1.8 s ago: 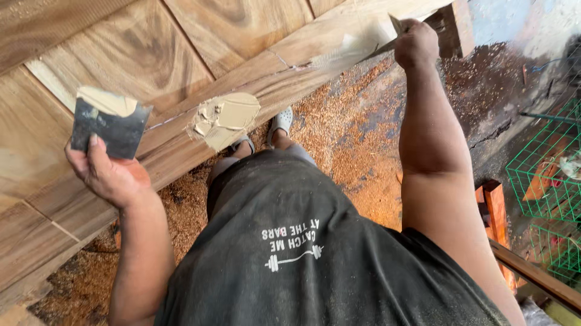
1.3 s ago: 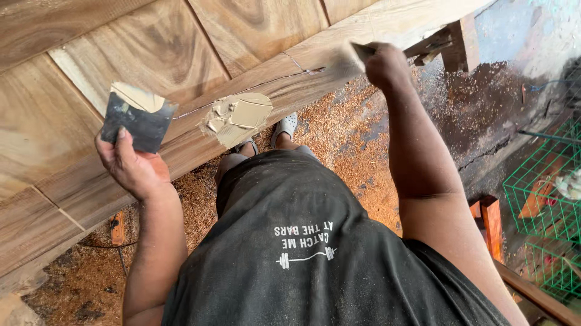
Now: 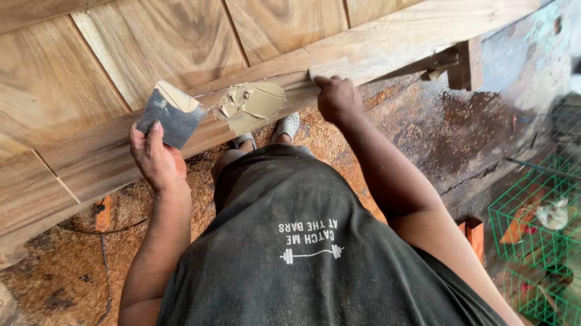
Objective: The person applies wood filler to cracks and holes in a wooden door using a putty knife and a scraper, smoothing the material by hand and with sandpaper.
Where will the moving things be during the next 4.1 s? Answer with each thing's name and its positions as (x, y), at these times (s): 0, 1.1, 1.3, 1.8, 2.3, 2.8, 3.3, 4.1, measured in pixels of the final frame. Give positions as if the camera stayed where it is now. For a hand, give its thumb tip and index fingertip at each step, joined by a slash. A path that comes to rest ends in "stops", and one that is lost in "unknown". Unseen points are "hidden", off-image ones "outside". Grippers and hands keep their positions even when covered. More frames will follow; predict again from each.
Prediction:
dark metal scraper loaded with beige filler: (172, 115) (169, 121) (171, 120) (167, 115) (186, 106) (220, 111) (171, 153) (69, 161)
gray metal putty blade: (320, 76) (319, 82) (321, 81) (349, 51) (306, 70) (262, 136) (256, 82) (259, 62)
left hand: (155, 123)/(148, 116) (153, 130)/(146, 123) (156, 130)/(148, 123) (153, 126)/(146, 119) (175, 119)/(168, 115) (204, 122)/(204, 106) (159, 170)/(149, 152) (58, 181)/(41, 168)
right hand: (333, 83)/(318, 76) (333, 76)/(317, 74) (327, 87)/(311, 80) (362, 54)/(349, 47) (318, 67)/(304, 65) (276, 153)/(258, 145) (265, 86)/(249, 74) (265, 68)/(266, 63)

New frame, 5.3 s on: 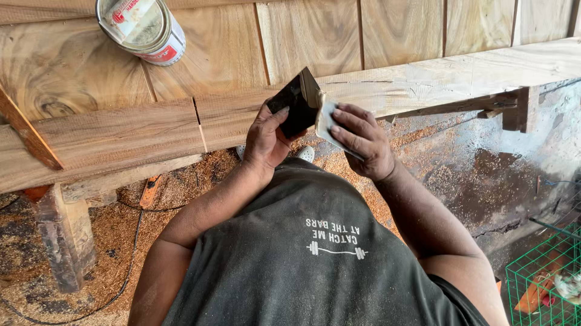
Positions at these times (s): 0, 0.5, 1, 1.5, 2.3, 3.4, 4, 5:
dark metal scraper loaded with beige filler: (296, 103) (294, 116) (251, 103) (246, 94) (257, 100) (232, 118) (233, 105) (235, 97)
gray metal putty blade: (332, 125) (337, 113) (366, 86) (403, 97) (306, 99) (297, 93) (292, 88) (299, 85)
left hand: (284, 109)/(289, 99) (280, 117)/(285, 103) (237, 109)/(237, 93) (230, 103)/(231, 88) (248, 111)/(241, 91) (220, 124)/(215, 108) (220, 113)/(220, 96) (222, 106)/(222, 89)
right hand: (332, 138)/(327, 128) (339, 122)/(332, 112) (377, 89)/(369, 92) (409, 104)/(401, 99) (321, 113)/(314, 97) (301, 100)/(297, 96) (293, 91)/(292, 88) (307, 90)/(302, 89)

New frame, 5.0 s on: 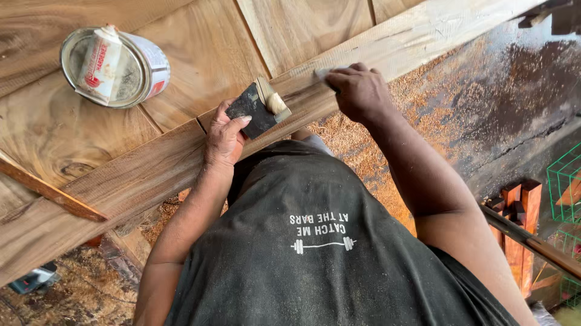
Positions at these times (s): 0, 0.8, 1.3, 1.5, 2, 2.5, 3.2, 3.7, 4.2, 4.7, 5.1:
dark metal scraper loaded with beige filler: (259, 109) (265, 103) (270, 103) (272, 101) (274, 106) (276, 105) (281, 100) (280, 98) (251, 96) (215, 104) (222, 112)
gray metal putty blade: (326, 77) (306, 93) (347, 76) (371, 53) (374, 65) (377, 64) (391, 74) (347, 98) (392, 51) (272, 85) (289, 112)
left hand: (247, 123)/(242, 103) (253, 117)/(249, 97) (256, 117)/(251, 97) (258, 116)/(253, 95) (261, 113)/(256, 93) (262, 111)/(257, 89) (268, 107)/(264, 85) (267, 107)/(263, 86) (240, 111)/(231, 89) (202, 118)/(191, 96) (210, 125)/(199, 103)
right hand: (337, 82)/(330, 80) (313, 98)/(303, 95) (346, 88)/(340, 79) (384, 60)/(369, 64) (375, 67)/(363, 62) (390, 59)/(377, 56) (399, 71)/(390, 65) (364, 99)/(350, 94) (398, 63)/(392, 51) (283, 93)/(274, 89) (307, 105)/(291, 107)

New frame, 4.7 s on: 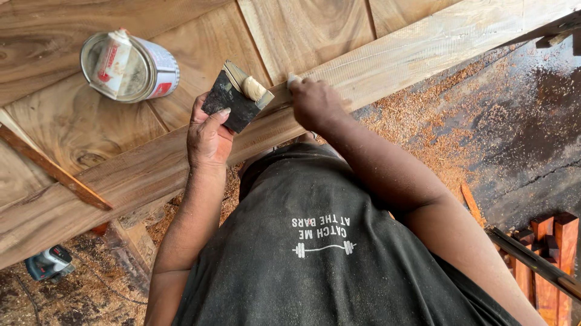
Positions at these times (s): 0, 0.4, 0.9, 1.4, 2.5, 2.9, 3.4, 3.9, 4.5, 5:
dark metal scraper loaded with beige filler: (238, 98) (245, 106) (315, 110) (365, 107) (423, 76) (418, 68) (433, 44) (413, 64) (354, 117) (348, 150)
gray metal putty blade: (294, 83) (309, 110) (383, 122) (443, 128) (488, 89) (483, 72) (455, 96) (574, 100) (526, 119) (403, 114)
left hand: (225, 111)/(216, 90) (232, 118)/(223, 97) (298, 120)/(296, 96) (352, 114)/(350, 93) (412, 83)/(412, 63) (409, 73)/(406, 52) (421, 53)/(421, 32) (400, 77)/(395, 56) (351, 138)/(333, 124) (345, 166)/(328, 154)
right hand: (304, 91)/(295, 87) (328, 103)/(312, 106) (392, 132)/(381, 118) (448, 139)/(433, 130) (481, 105)/(482, 90) (497, 74)/(487, 66) (460, 93)/(442, 90) (580, 108)/(557, 91) outside/(520, 91) (433, 125)/(412, 121)

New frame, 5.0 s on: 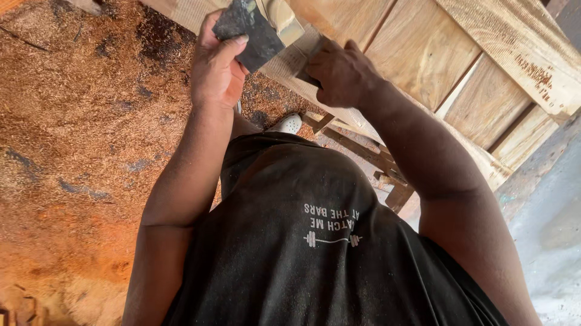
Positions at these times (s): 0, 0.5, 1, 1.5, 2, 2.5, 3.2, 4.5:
dark metal scraper loaded with beige filler: (257, 31) (261, 38) (259, 33) (264, 51) (325, 55) (329, 60) (343, 91) (284, 22)
gray metal putty blade: (313, 62) (350, 104) (326, 61) (370, 90) (372, 109) (390, 84) (405, 64) (435, 66)
left hand: (241, 45)/(234, 18) (245, 48)/(238, 22) (244, 48)/(235, 20) (252, 58)/(245, 36) (313, 63)/(313, 40) (313, 64)/(314, 37) (331, 78)/(344, 60) (269, 21)/outside
right hand: (327, 88)/(314, 79) (347, 136)/(340, 111) (337, 66)/(316, 59) (372, 110)/(354, 97) (367, 145)/(367, 111) (377, 125)/(383, 89) (428, 51)/(400, 49) (432, 88)/(427, 85)

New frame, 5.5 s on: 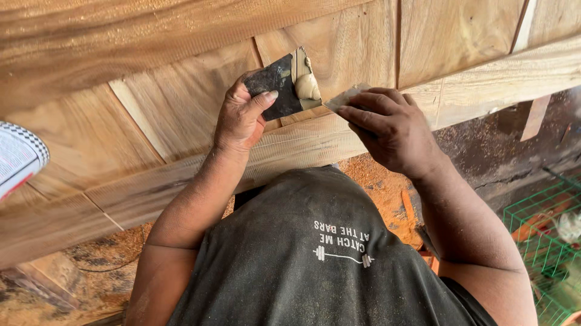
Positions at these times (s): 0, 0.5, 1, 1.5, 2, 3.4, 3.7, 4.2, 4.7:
dark metal scraper loaded with beige filler: (283, 85) (306, 55) (307, 65) (307, 70) (307, 70) (310, 65) stops
gray metal putty blade: (347, 101) (374, 100) (366, 112) (360, 108) (361, 123) (357, 118) (352, 120) (353, 119) (348, 121)
left hand: (273, 94)/(271, 75) (294, 67)/(291, 48) (296, 74)/(293, 59) (294, 80)/(292, 63) (296, 79)/(295, 60) (300, 77)/(299, 56) stops
right hand: (348, 124)/(339, 110) (369, 100)/(362, 95) (371, 107)/(362, 112) (365, 101)/(356, 107) (365, 123)/(354, 121) (362, 118)/(351, 116) (357, 129)/(344, 122) (360, 123)/(347, 122) (357, 121)/(346, 121)

